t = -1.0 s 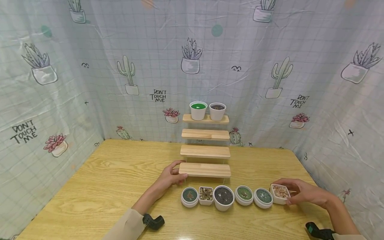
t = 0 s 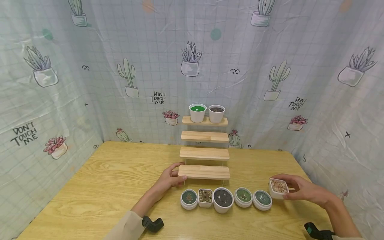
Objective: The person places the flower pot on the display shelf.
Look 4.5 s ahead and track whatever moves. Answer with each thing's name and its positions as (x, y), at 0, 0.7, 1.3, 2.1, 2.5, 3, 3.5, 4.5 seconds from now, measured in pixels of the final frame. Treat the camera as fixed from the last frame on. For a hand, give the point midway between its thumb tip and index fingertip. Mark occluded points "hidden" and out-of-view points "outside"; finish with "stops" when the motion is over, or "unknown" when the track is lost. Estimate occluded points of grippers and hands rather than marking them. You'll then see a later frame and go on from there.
square white pot with pinkish pebbles: (278, 188) (276, 184) (271, 180) (264, 173) (259, 166) (249, 155) (240, 147) (223, 134)
right hand: (277, 187) (274, 182) (269, 178) (261, 173) (256, 166) (247, 155) (238, 146) (222, 134)

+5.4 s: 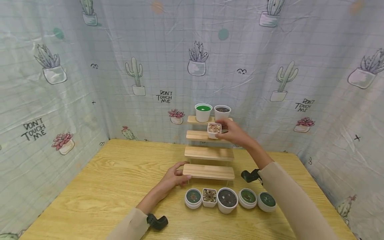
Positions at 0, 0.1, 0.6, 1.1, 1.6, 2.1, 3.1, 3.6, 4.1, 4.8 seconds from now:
square white pot with pinkish pebbles: (214, 130) (213, 129) (205, 130) (203, 130) stops
right hand: (214, 129) (213, 128) (205, 129) (202, 128) (202, 128) (202, 128) (208, 129) (226, 140) (246, 153) (261, 178)

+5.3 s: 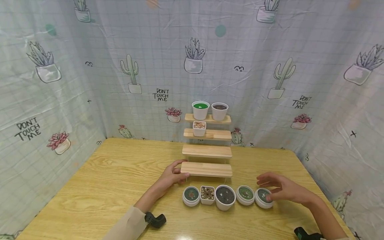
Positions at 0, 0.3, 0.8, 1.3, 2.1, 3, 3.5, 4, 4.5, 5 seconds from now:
round white pot with blue-green filling: (263, 198) (263, 198) (263, 198) (264, 199) (265, 197) (265, 194) (264, 189) (259, 179) (250, 169) (243, 161)
right hand: (262, 187) (262, 190) (261, 194) (261, 197) (261, 196) (261, 193) (261, 187) (255, 176) (247, 167) (240, 159)

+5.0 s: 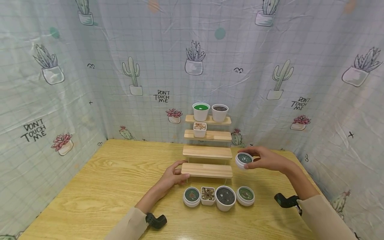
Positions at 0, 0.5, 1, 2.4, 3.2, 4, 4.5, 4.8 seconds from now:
round white pot with blue-green filling: (244, 161) (235, 148) (227, 137) (218, 131) stops
right hand: (240, 160) (231, 148) (224, 135) (218, 130) (219, 129) (219, 128) (224, 130) (229, 135)

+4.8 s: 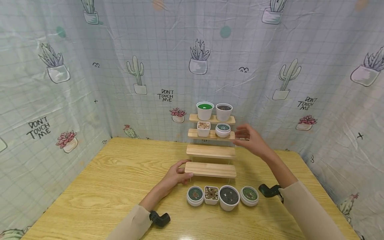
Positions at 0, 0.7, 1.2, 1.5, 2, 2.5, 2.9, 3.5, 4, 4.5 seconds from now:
right hand: (234, 135) (247, 163) (249, 178) (248, 183) (247, 188) (246, 192) (245, 193) stops

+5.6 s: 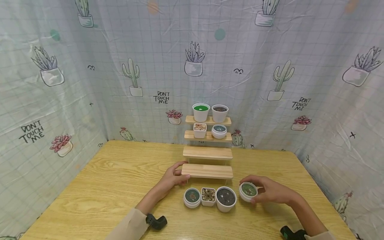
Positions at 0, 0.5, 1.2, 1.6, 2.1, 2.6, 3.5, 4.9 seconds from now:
round white pot with olive-green filling: (248, 191) (248, 190) (247, 187) (244, 182) (241, 178) (235, 172) (220, 159) (206, 148)
right hand: (245, 192) (244, 190) (242, 188) (240, 183) (237, 178) (231, 173) (217, 158) (203, 148)

